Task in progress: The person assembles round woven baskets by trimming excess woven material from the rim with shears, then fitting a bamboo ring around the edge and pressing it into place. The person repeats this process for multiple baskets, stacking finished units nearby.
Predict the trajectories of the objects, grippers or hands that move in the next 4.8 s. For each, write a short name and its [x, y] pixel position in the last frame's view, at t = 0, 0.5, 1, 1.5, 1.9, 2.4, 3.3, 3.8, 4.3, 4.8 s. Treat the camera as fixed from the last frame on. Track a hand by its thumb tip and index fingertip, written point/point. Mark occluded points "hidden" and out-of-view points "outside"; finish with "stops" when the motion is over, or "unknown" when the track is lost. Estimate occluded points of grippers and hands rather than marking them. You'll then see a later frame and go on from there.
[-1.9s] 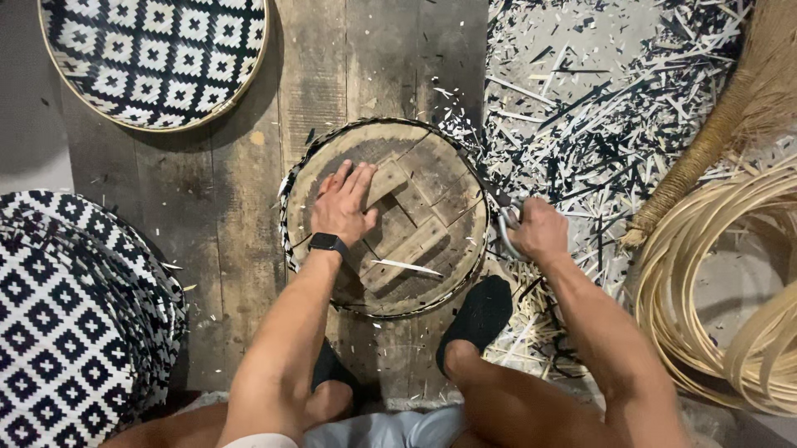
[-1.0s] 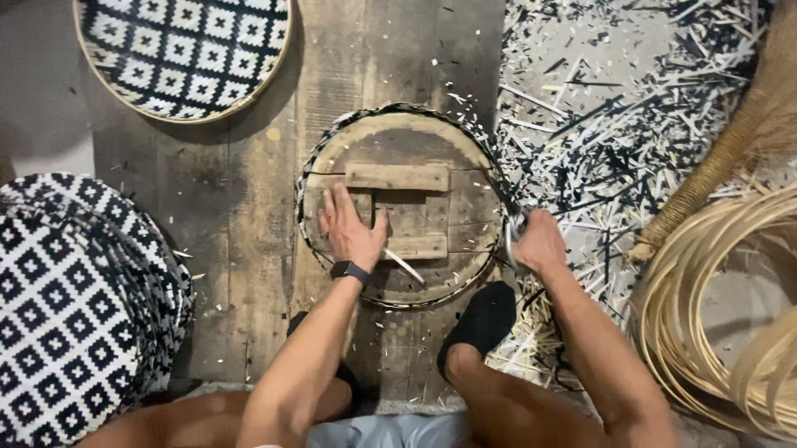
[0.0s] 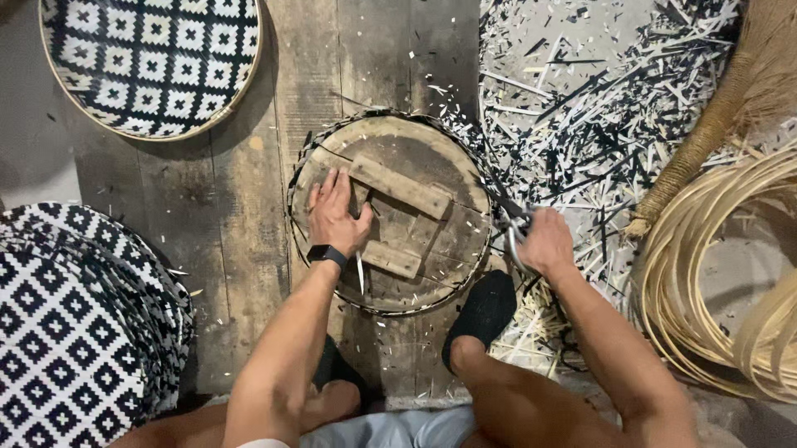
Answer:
metal shears: [511, 217] [501, 179] [512, 222] [498, 185] [525, 235] [499, 190] [491, 195] [492, 233] [486, 199] [489, 197]
round wooden mold with handle: [391, 213] [396, 213] [392, 210] [392, 212] [391, 216] [390, 215] [385, 223] [372, 228] stops
black-and-white woven basket: [391, 213] [396, 213] [392, 210] [392, 212] [391, 216] [390, 215] [385, 223] [372, 228] stops
left hand: [365, 207]/[344, 171] [370, 206]/[351, 170] [372, 204]/[318, 186] [374, 225]/[318, 205] [368, 225]/[327, 184] [366, 221]/[329, 177] [367, 222]/[349, 168] [373, 212]/[371, 164] stops
right hand: [511, 227]/[530, 219] [503, 193]/[530, 177] [512, 229]/[529, 218] [503, 194]/[521, 182] [526, 242]/[538, 244] [506, 204]/[518, 199] [492, 203]/[515, 194] [488, 239]/[509, 233] [490, 210]/[504, 203] [487, 202]/[508, 187]

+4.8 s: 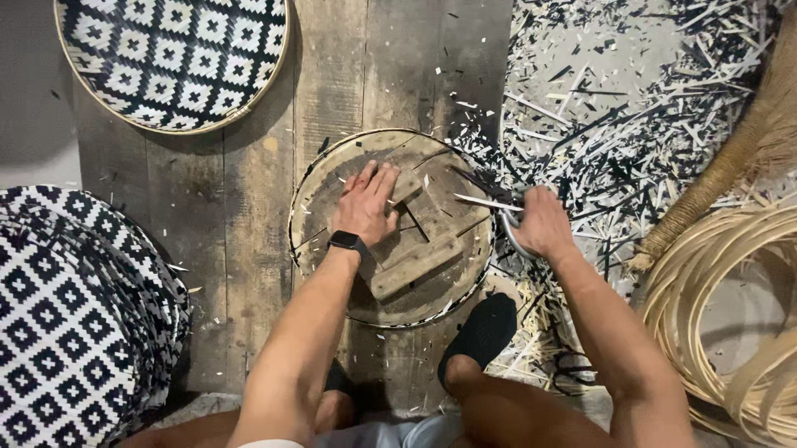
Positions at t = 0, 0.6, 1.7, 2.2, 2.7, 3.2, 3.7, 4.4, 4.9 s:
metal shears: [504, 207] [494, 182] [570, 203] stops
round wooden mold with handle: [391, 229] [392, 226] [406, 224] [415, 223] [407, 227] [406, 223] [403, 219] [410, 198] [413, 198]
black-and-white woven basket: [391, 229] [392, 226] [402, 223] [411, 222] [407, 227] [406, 223] [403, 219] [410, 198] [413, 198]
left hand: [391, 214]/[395, 167] [392, 214]/[397, 167] [487, 179]/[472, 163] [455, 133]/[431, 132] [383, 136]/[368, 133] [307, 196]/[304, 197] [308, 245]/[305, 245] [371, 298]/[374, 300] [369, 293]/[366, 289]
right hand: [504, 212]/[526, 199] [492, 194]/[515, 180] [490, 235]/[491, 237] [495, 221]/[503, 217] [465, 152]/[473, 161] [520, 202]/[534, 197] [485, 273]/[486, 273] [490, 268]/[486, 266] [487, 262]/[511, 249]

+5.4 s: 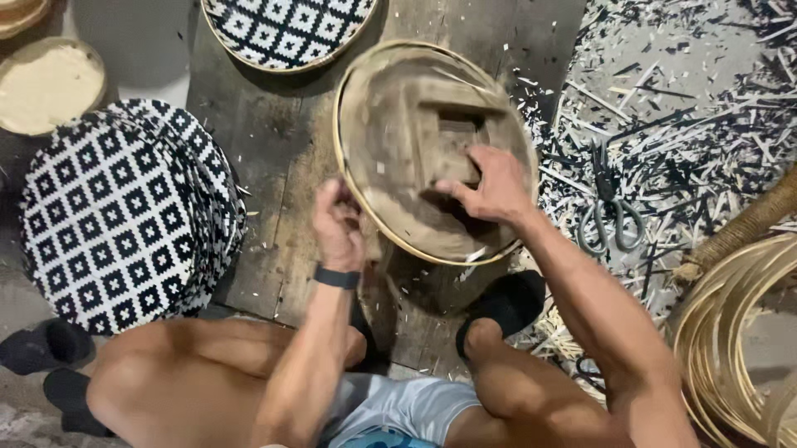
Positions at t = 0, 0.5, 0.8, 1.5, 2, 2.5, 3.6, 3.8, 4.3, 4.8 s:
round wooden mold with handle: [438, 152] [528, 116] [567, 187] [505, 190] hidden hidden hidden hidden hidden [454, 127]
black-and-white woven basket: [436, 153] [527, 101] [515, 83] [389, 88] [476, 172] [479, 119] [476, 120] [483, 123] [479, 119] [446, 69]
left hand: [340, 186]/[348, 178] [457, 178]/[431, 123] [442, 107]/[415, 67] [248, 76]/[259, 101] [358, 139]/[369, 156] [357, 161]/[371, 165] [434, 223]/[440, 180] [438, 258]/[463, 235] [455, 269]/[451, 260] [387, 188]/[411, 174]
right hand: [441, 187]/[458, 160] [498, 178]/[491, 158] [611, 200]/[569, 173] [539, 213]/[509, 202] [602, 169]/[577, 192] [610, 185]/[575, 187] [570, 217]/[554, 222] [570, 215]/[575, 206] [587, 166]/[600, 156] [561, 232]/[563, 232]

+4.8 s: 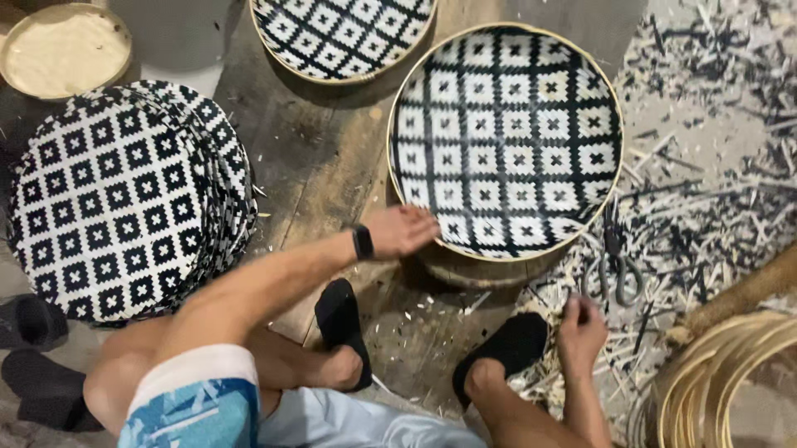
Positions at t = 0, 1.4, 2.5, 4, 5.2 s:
black-and-white woven basket: [506, 142] outside outside outside outside
black-and-white round woven mat: [106, 208] [106, 208] [55, 193] [487, 211] [482, 177]
left hand: [412, 232]/[438, 223] [322, 84]/[335, 53] [57, 195]/[64, 195] [343, 48]/[355, 45] [377, 151]/[372, 142]
right hand: [573, 300]/[573, 300] [549, 301]/[546, 299] [503, 292]/[489, 294] [561, 259]/[564, 257] [570, 232]/[574, 228]

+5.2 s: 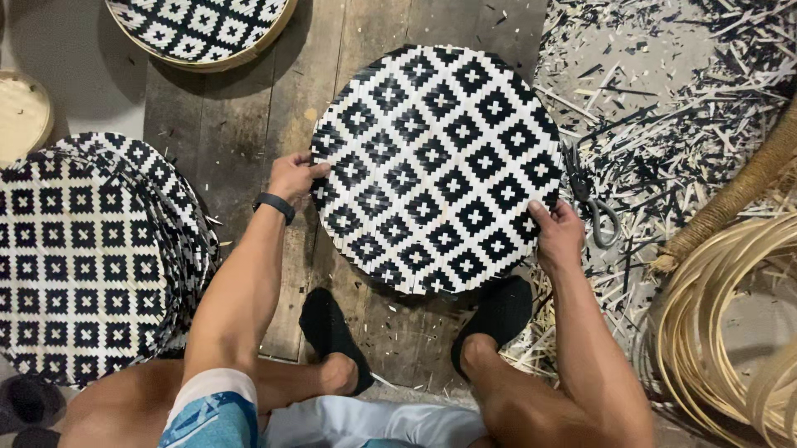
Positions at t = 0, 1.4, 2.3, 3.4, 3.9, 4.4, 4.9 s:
black-and-white round woven mat: [436, 169] [433, 174] [449, 207] stops
bamboo ring: hidden outside [510, 224] [476, 437] [477, 431] [443, 428] [457, 382]
left hand: [327, 167]/[320, 159] [411, 275]/[410, 283] [310, 182]/[330, 226] [362, 271]/[366, 325] [357, 281]/[368, 331] [367, 275]/[375, 300] [333, 252]/[334, 290]
right hand: [533, 204]/[536, 199] outside [741, 310]/[782, 269] [370, 332]/[424, 318] [367, 336]/[415, 310] [367, 318]/[426, 313] [450, 246]/[516, 278]

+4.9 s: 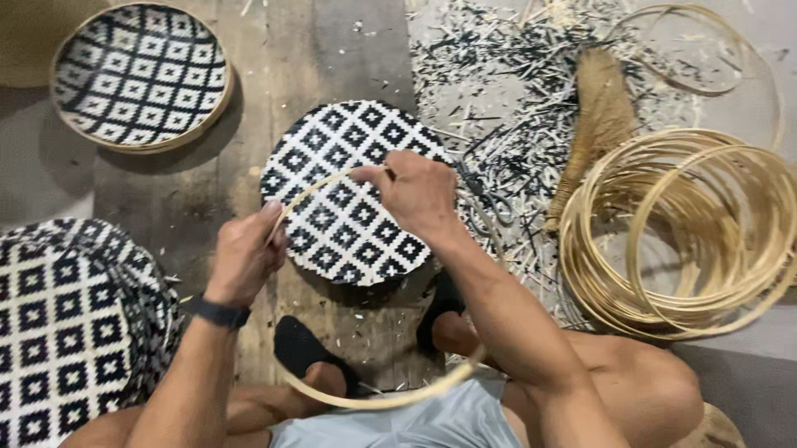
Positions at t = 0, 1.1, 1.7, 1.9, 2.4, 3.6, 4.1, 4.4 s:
bamboo ring: [386, 286] [364, 224] [357, 153] [365, 125] [318, 116] [420, 323] [403, 283] [401, 231]
left hand: [275, 207]/[279, 243] [213, 178]/[223, 208] [195, 178]/[213, 200] [207, 182]/[211, 180] [392, 204]/[388, 190] [292, 207]/[327, 272] [298, 186]/[323, 243] [282, 172]/[294, 205]
right hand: [352, 175]/[400, 192] [478, 125]/[493, 160] [505, 133]/[491, 157] [510, 140]/[490, 161] [395, 210]/[385, 173] [316, 241]/[358, 238] [353, 214]/[399, 194] [452, 134]/[474, 121]

